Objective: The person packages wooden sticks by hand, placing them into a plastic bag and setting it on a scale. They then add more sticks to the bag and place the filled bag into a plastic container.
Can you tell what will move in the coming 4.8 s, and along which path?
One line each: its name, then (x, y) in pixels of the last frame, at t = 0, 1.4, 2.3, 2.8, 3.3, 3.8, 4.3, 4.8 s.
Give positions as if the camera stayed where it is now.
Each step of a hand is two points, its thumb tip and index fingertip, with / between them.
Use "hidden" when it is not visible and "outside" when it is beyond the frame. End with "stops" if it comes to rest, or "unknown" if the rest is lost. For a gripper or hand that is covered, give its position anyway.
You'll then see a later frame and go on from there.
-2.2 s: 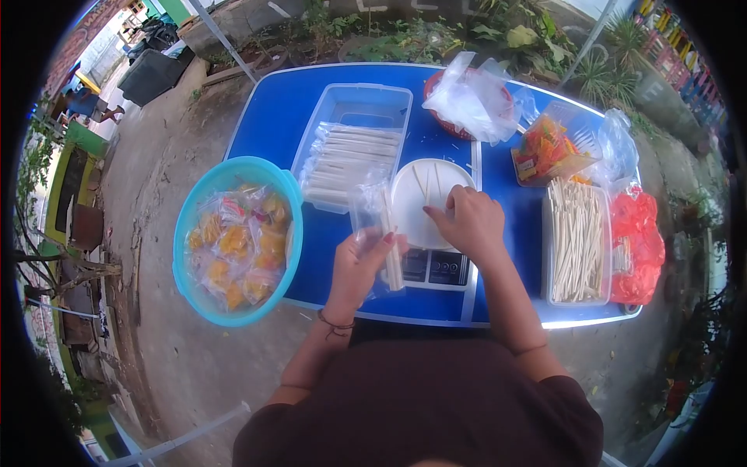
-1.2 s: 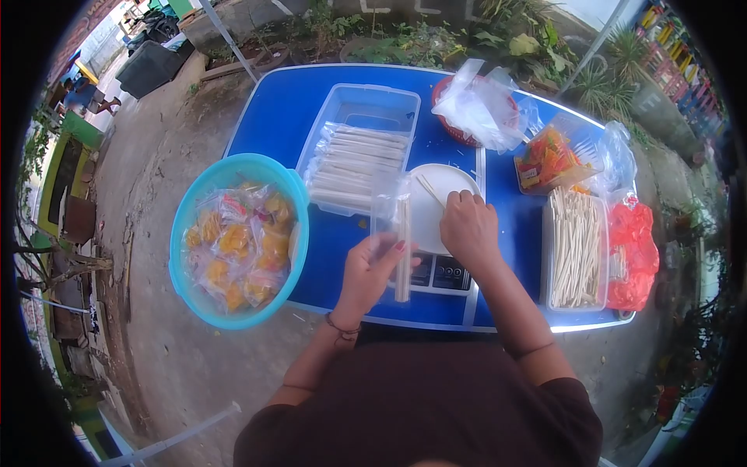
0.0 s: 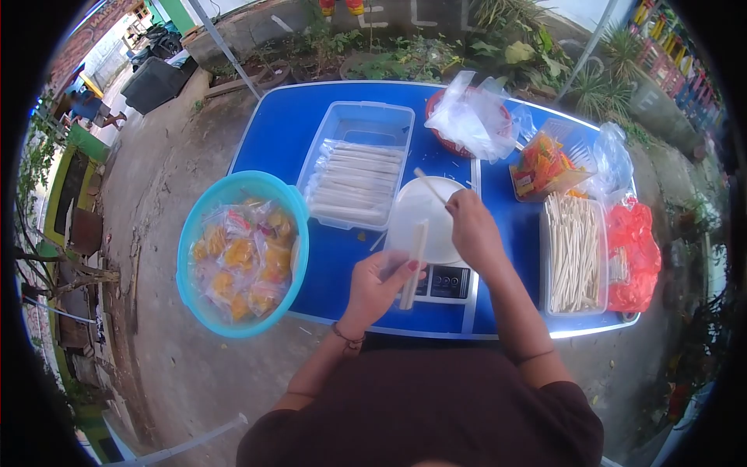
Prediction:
clear plastic bag of wooden sticks: (407, 257) (436, 261) (440, 258) (437, 266) (460, 209) (467, 182) (462, 163) (438, 169)
small bunch of wooden sticks: (440, 196) (491, 194) (454, 247) hidden hidden hidden hidden hidden
left hand: (413, 264)/(417, 260) (438, 287)/(436, 277) (439, 280)/(439, 276) (439, 283)/(443, 272) (459, 236)/(452, 222) (453, 211)/(446, 199) (457, 181)/(457, 172) (434, 135)/(424, 117)
right hand: (453, 208)/(457, 205) (489, 206)/(481, 206) (478, 223)/(467, 210) (466, 256)/(462, 244) (500, 184)/(512, 174) (507, 187)/(514, 178) (520, 160)/(545, 118) (461, 213)/(470, 201)

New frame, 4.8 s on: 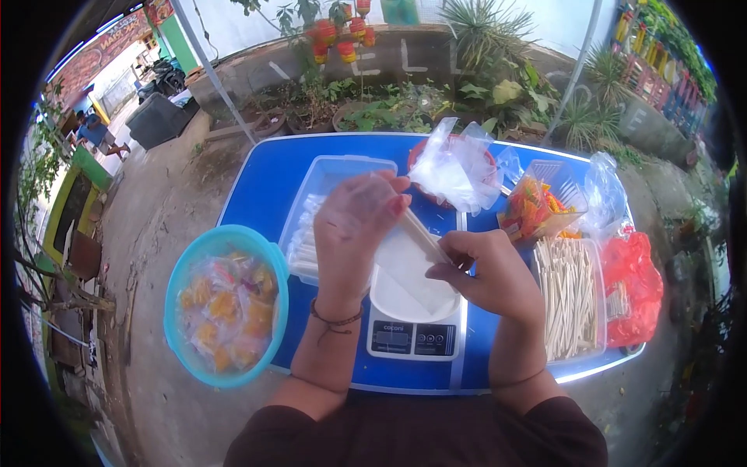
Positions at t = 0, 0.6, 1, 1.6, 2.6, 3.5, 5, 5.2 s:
clear plastic bag of wooden sticks: (406, 231) (403, 216) (382, 194) (379, 193) (373, 192) (397, 185) (431, 193) (424, 206)
left hand: (396, 197)/(389, 177) (398, 204)/(391, 179) (384, 196)/(379, 182) (369, 191)/(365, 172) (371, 197)/(379, 181) (385, 195)/(378, 172) (406, 204)/(406, 194) (406, 204)/(407, 193)
right hand: (434, 274)/(445, 261) (436, 260)/(446, 250) (443, 237)/(445, 205) (446, 236)/(446, 200) (425, 229)/(391, 189) (441, 235)/(429, 210) (443, 237)/(439, 224) (439, 246)/(437, 239)

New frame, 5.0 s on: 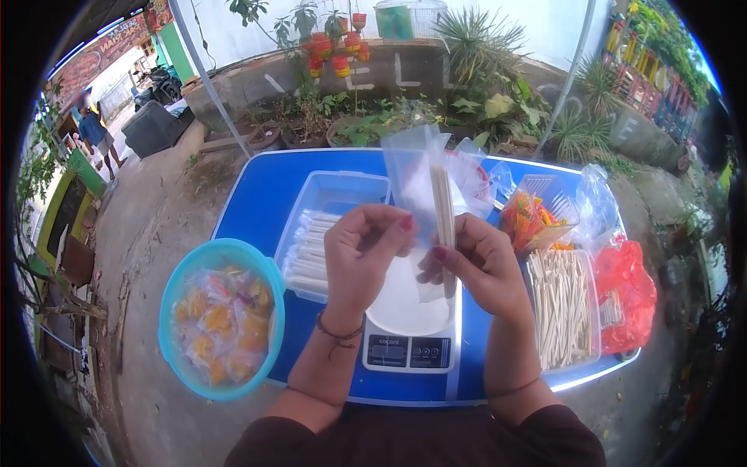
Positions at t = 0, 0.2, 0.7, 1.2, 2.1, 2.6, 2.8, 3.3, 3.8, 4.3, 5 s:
clear plastic bag of wooden sticks: (427, 210) (420, 222) (412, 234) (382, 216) (395, 223) (396, 226) (402, 226) (401, 219) (407, 224) (413, 222) (395, 214)
left hand: (403, 220)/(402, 210) (402, 221)/(403, 210) (367, 207)/(374, 186) (383, 210)/(385, 200) (401, 219)/(398, 208) (402, 225)/(402, 214) (407, 225)/(404, 217) (404, 228)/(400, 213) (405, 232)/(406, 216) (413, 230)/(405, 216) (384, 211)/(390, 192)
right hand: (439, 253)/(434, 240) (435, 261)/(433, 254) (434, 271)/(437, 269) (431, 266)/(436, 250) (431, 257)/(437, 235) (435, 258)/(434, 232) (432, 260)/(431, 236) (429, 246)/(427, 237) (426, 250)/(426, 231) (427, 247)/(432, 236) (419, 257)/(427, 235)

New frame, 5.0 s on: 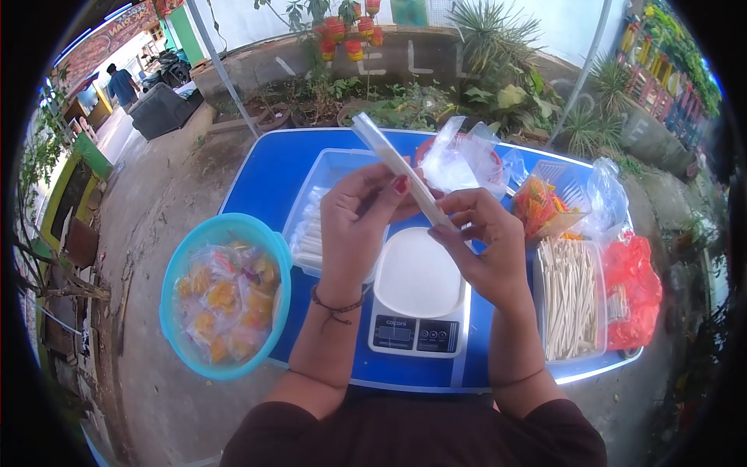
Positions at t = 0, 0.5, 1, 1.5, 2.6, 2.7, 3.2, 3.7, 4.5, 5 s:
clear plastic bag of wooden sticks: (413, 184) (392, 182) (377, 173) (375, 178) (436, 190) (438, 192) (418, 184) (332, 157) (346, 189) (347, 190)
left hand: (403, 180)/(409, 162) (364, 165)/(366, 148) (337, 167)/(334, 142) (324, 179)/(319, 150) (433, 203)/(430, 188) (433, 201)/(431, 186) (414, 185)/(414, 178) (323, 159)/(307, 145) (353, 216)/(351, 186) (359, 219)/(356, 194)
right hand: (435, 231)/(444, 208) (438, 245)/(453, 221) (459, 227)/(466, 210) (483, 226)/(480, 218) (447, 227)/(458, 210) (449, 225)/(460, 213) (456, 216)/(457, 204) (363, 171)/(361, 163) (367, 189)/(364, 184) (368, 192)/(365, 186)

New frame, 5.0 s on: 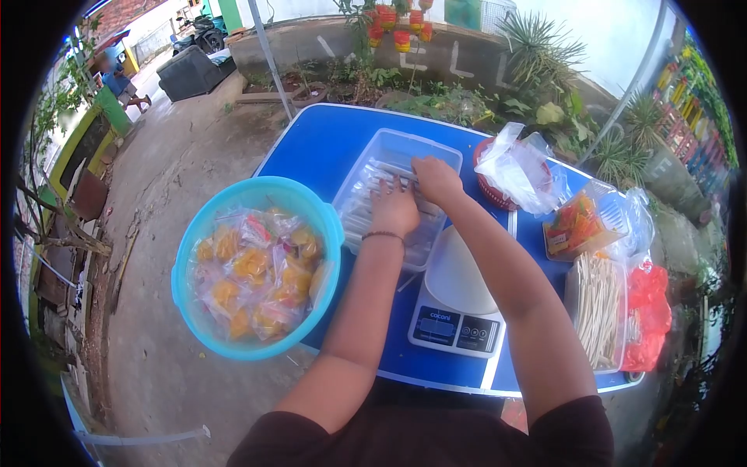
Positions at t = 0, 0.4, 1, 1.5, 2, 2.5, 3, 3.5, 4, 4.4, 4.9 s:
thick bundle of wooden sticks: hidden hidden hidden hidden (606, 307) (605, 305) (621, 301) (630, 279) (596, 234) (507, 247) (478, 240)
left hand: (409, 206)/(408, 180) (412, 203)/(409, 178) (471, 253)/(473, 245) (569, 332)/(577, 323) (576, 332)/(588, 317) (576, 330)/(589, 312) (581, 331)/(593, 314) (636, 297)/(640, 281) (603, 254)/(609, 228) (514, 261)/(514, 235) (490, 251)/(497, 243)
right hand: (421, 180)/(419, 173) (416, 178)/(412, 174) (500, 264)/(499, 255) (602, 327)/(607, 325) (594, 320)/(601, 320) (596, 320)/(602, 319) (616, 311)/(616, 314) (619, 304)/(634, 282) (572, 249)/(586, 224) (485, 271)/(489, 249) (485, 277)/(494, 258)

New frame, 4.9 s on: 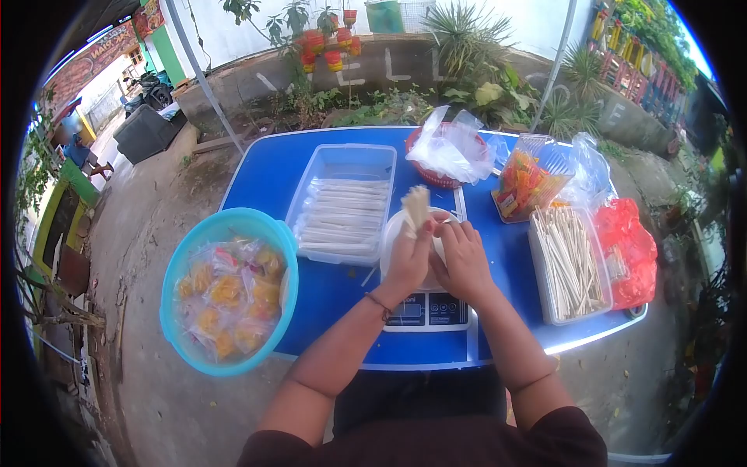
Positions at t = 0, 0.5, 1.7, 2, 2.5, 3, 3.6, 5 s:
thick bundle of wooden sticks: (417, 218) (389, 221) (404, 229) (409, 232) (416, 234) (413, 236) (406, 238) (412, 241)
left hand: (430, 225)/(437, 217) (383, 204)/(393, 208) (411, 219)/(419, 213) (415, 224)/(423, 217) (427, 226)/(435, 220) (426, 231)/(428, 223) (419, 227)/(421, 221) (428, 236)/(432, 223)
right hand: (435, 251)/(437, 231) (419, 265)/(427, 262) (433, 257)/(431, 241) (441, 245)/(436, 232) (432, 247)/(437, 245) (437, 242)/(439, 244) (450, 239)/(455, 243) (441, 244)/(443, 245)

